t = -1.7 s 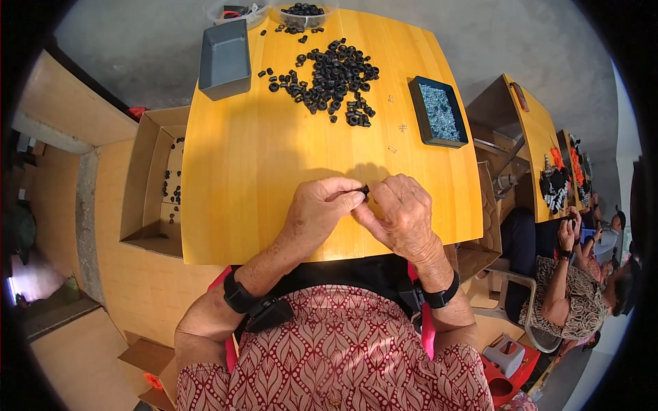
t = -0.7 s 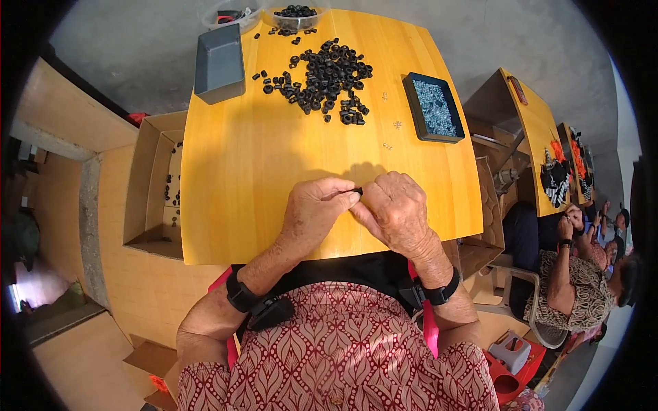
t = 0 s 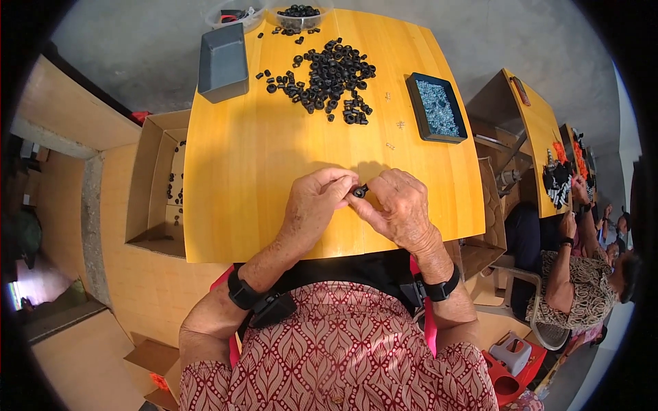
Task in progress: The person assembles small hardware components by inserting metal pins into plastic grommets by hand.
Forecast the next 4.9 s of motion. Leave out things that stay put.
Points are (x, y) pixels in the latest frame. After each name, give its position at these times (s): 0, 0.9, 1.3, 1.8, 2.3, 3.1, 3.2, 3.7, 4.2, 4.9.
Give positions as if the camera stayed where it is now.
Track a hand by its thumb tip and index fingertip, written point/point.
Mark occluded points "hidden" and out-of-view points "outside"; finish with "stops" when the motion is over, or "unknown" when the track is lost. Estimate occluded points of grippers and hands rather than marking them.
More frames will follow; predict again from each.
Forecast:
black plastic grommet: (359, 191) hidden hidden (371, 185) (364, 190) (375, 193) (376, 194) (383, 196) (304, 181) (327, 198)
left hand: (348, 178)/(357, 179) (338, 161)/(361, 166) (338, 162)/(355, 163) (350, 176)/(357, 179) (357, 190)/(356, 192) (351, 182)/(362, 181) (350, 182)/(360, 179) (344, 181)/(353, 178) (300, 184)/(305, 170) (322, 202)/(314, 173)
right hand: (356, 198)/(373, 194) (337, 203)/(347, 198) (333, 206)/(343, 202) (366, 190)/(388, 190) (358, 199)/(375, 194) (339, 216)/(343, 209) (339, 217)/(344, 211) (372, 201)/(392, 206) (331, 198)/(339, 188) (324, 213)/(327, 191)

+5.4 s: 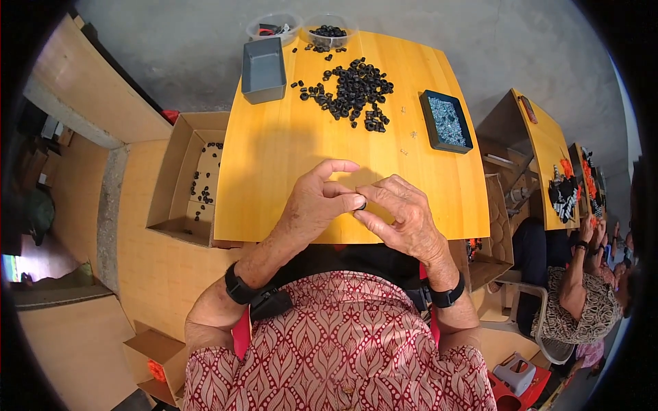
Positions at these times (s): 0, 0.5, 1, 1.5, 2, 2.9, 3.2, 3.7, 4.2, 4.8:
black plastic grommet: (361, 204) (369, 200) (348, 193) hidden hidden hidden hidden hidden hidden hidden
small black plastic piece: (294, 49) (294, 49) (294, 49) (294, 49) (294, 49) (294, 49) (294, 49) (294, 49) (312, 68) (337, 95)
left hand: (359, 200)/(355, 171) (350, 186)/(354, 177) (346, 195)/(348, 177) (174, 158)/(164, 151) (261, 134)/(267, 123) (326, 179)/(330, 171) (325, 180)/(328, 173) (328, 184)/(330, 177) (326, 191)/(331, 183) (324, 189)/(328, 183)
right hand: (361, 212)/(364, 192) (368, 208)/(373, 193) (354, 205)/(357, 185) (369, 202)/(367, 189) (389, 199)/(387, 191) (374, 188)/(373, 180) (370, 184)/(367, 175) (319, 66)/(314, 62) (302, 71)/(304, 70) (350, 96)/(348, 96)

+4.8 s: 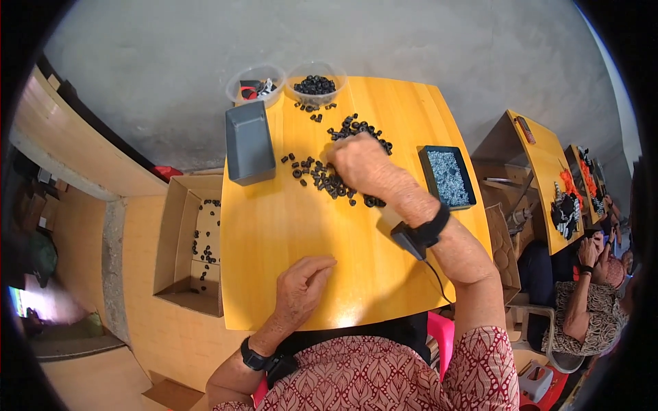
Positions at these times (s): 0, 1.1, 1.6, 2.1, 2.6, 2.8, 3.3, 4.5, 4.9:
black plastic grommet: hidden (382, 171) (350, 205) (303, 254) (345, 281) (345, 280) (344, 278) (366, 278) (373, 284)
small metal pin: (403, 172) (403, 172) (403, 172) (403, 172) (403, 172) (403, 172) (403, 172) (381, 273) (381, 282)
left hand: (326, 270)/(330, 264) (326, 268)/(329, 260) (350, 275)/(353, 263) (301, 259)/(307, 252) (343, 282)/(346, 277) (343, 280)/(346, 275) (342, 280)/(346, 274) (360, 280)/(368, 269) (370, 291)/(376, 276)
right hand: (344, 161)/(342, 160) (382, 176)/(385, 166) (361, 285)/(362, 274) (434, 219)/(436, 211) (405, 220)/(405, 212) (406, 218)/(407, 214) (422, 190)/(422, 185) (392, 275)/(390, 270) (388, 288)/(386, 282)

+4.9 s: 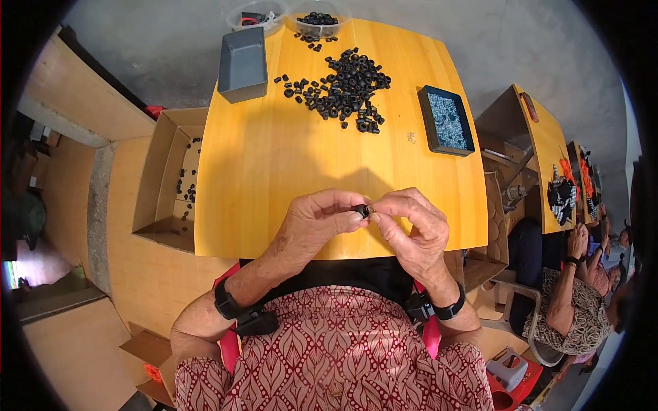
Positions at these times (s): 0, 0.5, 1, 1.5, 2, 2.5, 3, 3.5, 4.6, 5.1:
black plastic grommet: (361, 211) (356, 209) (351, 211) (349, 207) (344, 204) (343, 204) (338, 185) (299, 164) (362, 188) (369, 196)
small black plastic insert: hidden hidden hidden hidden hidden hidden (347, 175) (347, 175) (375, 198) (380, 211)
left hand: (357, 217)/(364, 203) (353, 215)/(360, 202) (350, 218)/(356, 206) (346, 211)/(351, 202) (341, 208)/(348, 200) (340, 208)/(346, 200) (334, 189)/(339, 177) (301, 169)/(303, 160) (359, 194)/(360, 179) (368, 205)/(369, 186)
right hand: (377, 215)/(376, 207) (372, 219)/(371, 207) (361, 230)/(360, 214) (401, 129)/(401, 122) (380, 120)/(378, 117) (374, 122)/(374, 114) (356, 195)/(356, 192) (364, 178)/(363, 162) (379, 203)/(380, 189) (382, 218)/(388, 206)

